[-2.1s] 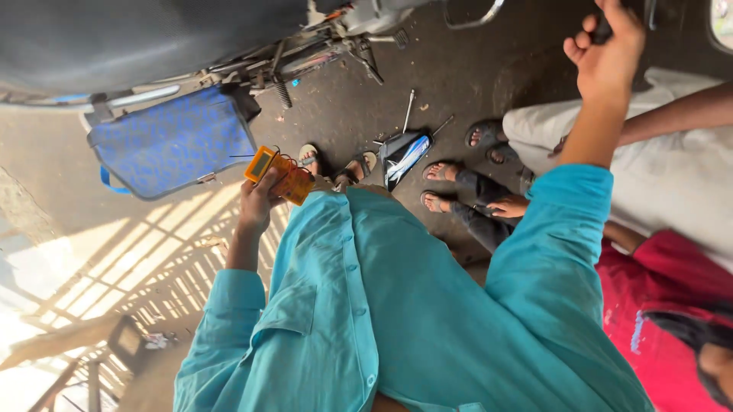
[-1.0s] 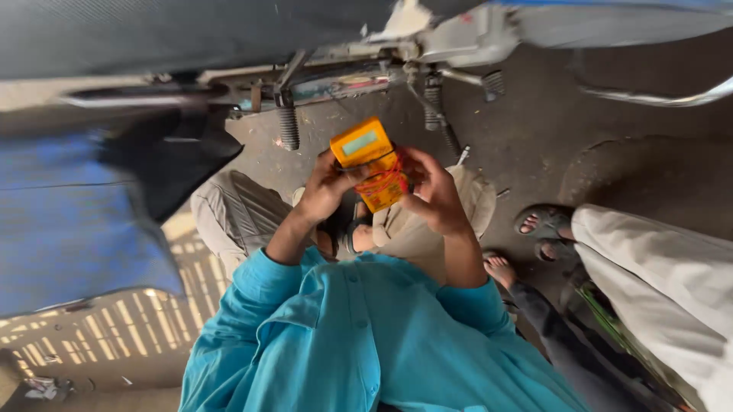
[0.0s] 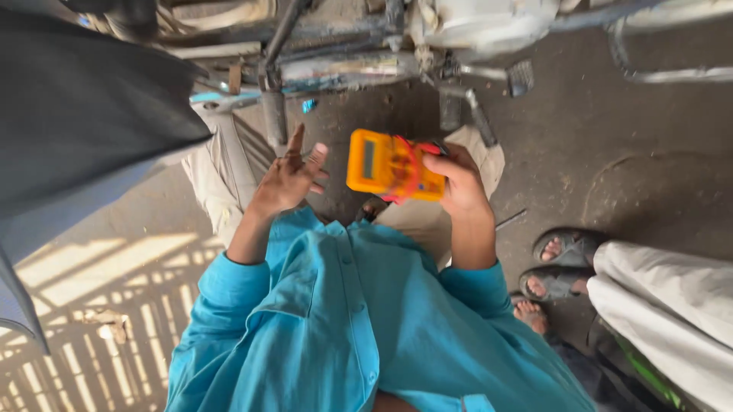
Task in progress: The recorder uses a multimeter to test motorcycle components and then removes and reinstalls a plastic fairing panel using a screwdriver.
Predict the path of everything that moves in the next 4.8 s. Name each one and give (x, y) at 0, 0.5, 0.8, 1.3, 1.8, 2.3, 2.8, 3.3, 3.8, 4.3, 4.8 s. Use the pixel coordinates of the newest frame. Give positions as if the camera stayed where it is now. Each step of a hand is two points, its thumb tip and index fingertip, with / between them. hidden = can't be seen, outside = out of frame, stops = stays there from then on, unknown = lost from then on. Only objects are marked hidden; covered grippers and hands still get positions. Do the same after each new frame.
yellow digital multimeter: (396, 166) (409, 119) (388, 201) (375, 151) (340, 168) (347, 193) (346, 182) (351, 192) (348, 199) (351, 192) (352, 194)
red and black test leads: (404, 168) (371, 141) (346, 166) (392, 172) (344, 184) (340, 214) (339, 221) (346, 215) (338, 224) stops
left hand: (323, 156)/(311, 138) (374, 192)/(379, 184) (292, 98)/(281, 97) (367, 172)/(380, 147) (322, 157)/(345, 155) (334, 181)/(347, 181) (330, 182)/(350, 171) (323, 166)/(353, 182) (332, 193)/(349, 189) (327, 196)/(348, 181) (325, 197)/(345, 184)
right hand: (436, 160)/(416, 149) (428, 145)/(442, 116) (419, 202)/(408, 172) (406, 185)/(417, 152) (395, 172)/(396, 165) (361, 201)/(357, 195) (339, 196)/(353, 202) (365, 199)/(348, 197) (360, 206)/(352, 200) (345, 204)/(359, 205) (353, 209)/(366, 207)

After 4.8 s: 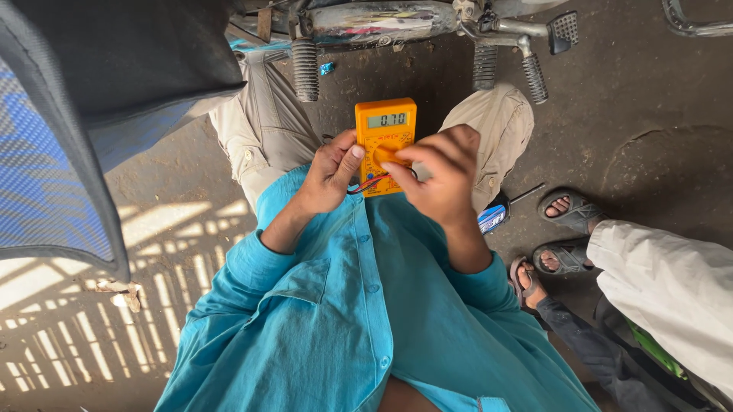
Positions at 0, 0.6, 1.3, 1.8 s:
yellow digital multimeter: (386, 147) (372, 191) (353, 41) outside
red and black test leads: (369, 183) (340, 103) (518, 148) (477, 97)
left hand: (357, 149)/(377, 138) (338, 176)/(359, 172) (326, 33)/(344, 37) outside
right hand: (388, 161)/(403, 159) (370, 108)/(366, 103) (678, 140)/(655, 123) (556, 58)/(562, 38)

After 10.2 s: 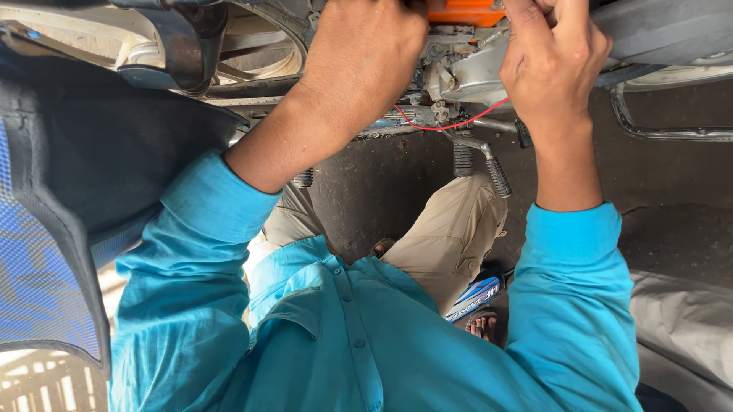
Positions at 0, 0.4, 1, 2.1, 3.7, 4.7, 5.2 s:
red and black test leads: (452, 126) (452, 126) (451, 125) (454, 125) (451, 125) (449, 127) (439, 132)
left hand: (391, 35)/(397, 19) (391, 38)/(394, 32) (388, 44)/(389, 45) (390, 42)/(392, 39) (392, 37)/(398, 26) (390, 37)/(398, 28) (393, 28)/(388, 25)
right hand: (526, 17)/outside (521, 19)/outside (518, 17)/outside (519, 16)/outside (531, 27)/(515, 22) (528, 32)/(518, 33) (524, 24)/(509, 4)

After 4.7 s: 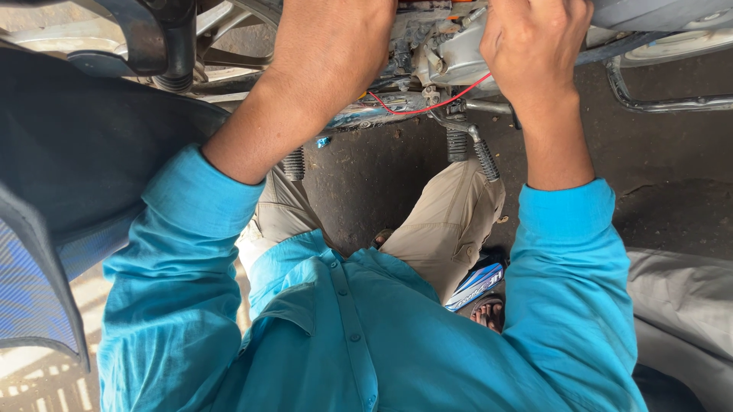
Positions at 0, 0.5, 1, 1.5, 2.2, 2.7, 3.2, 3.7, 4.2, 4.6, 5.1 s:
yellow digital multimeter: hidden (306, 134) (306, 134) (329, 81) (337, 204) (326, 224) (323, 221) (323, 219) (330, 218) (321, 221) (328, 187)
red and black test leads: (435, 108) (425, 113) (394, 174) (348, 162) (375, 215) (340, 240) (338, 244) (341, 241) (355, 230) (347, 229) (345, 235)
left hand: (368, 17)/(375, 7) (371, 8)/(365, 5) (307, 185)/(297, 160) (341, 232)/(338, 221) (289, 180)/(350, 152) (288, 189)/(359, 164) (282, 197)/(352, 168) (287, 194)/(355, 169) (309, 192)/(342, 165) (280, 196)/(280, 161) (295, 183)/(311, 173)
right hand: (511, 3)/(501, 5) outside (449, 93)/(465, 76) (352, 87)/(348, 93) (372, 227)/(365, 215) (336, 230)/(345, 220) (331, 220)/(347, 226) (334, 216)/(347, 220) (369, 262)/(386, 183) (357, 234)/(353, 207) (320, 290)/(326, 283)

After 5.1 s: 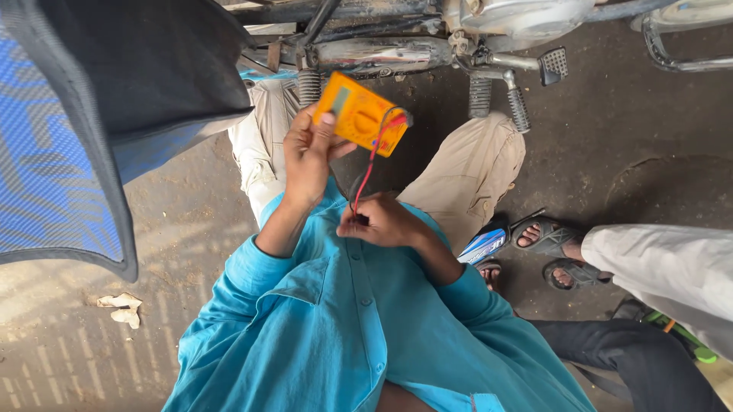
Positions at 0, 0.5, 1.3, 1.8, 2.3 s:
yellow digital multimeter: (361, 114) (361, 158) (352, 129) (363, 170) (352, 129)
red and black test leads: (366, 177) (401, 146) (373, 144) (371, 176) (371, 143)
left hand: (321, 113)/(336, 106) (339, 142)/(341, 144) (336, 132)/(329, 128) (346, 156)/(343, 152) (354, 129)/(350, 123)
right hand: (339, 233)/(345, 227) (421, 134)/(415, 143) (383, 155)/(377, 151) (388, 146)/(386, 151) (362, 170)/(371, 153)

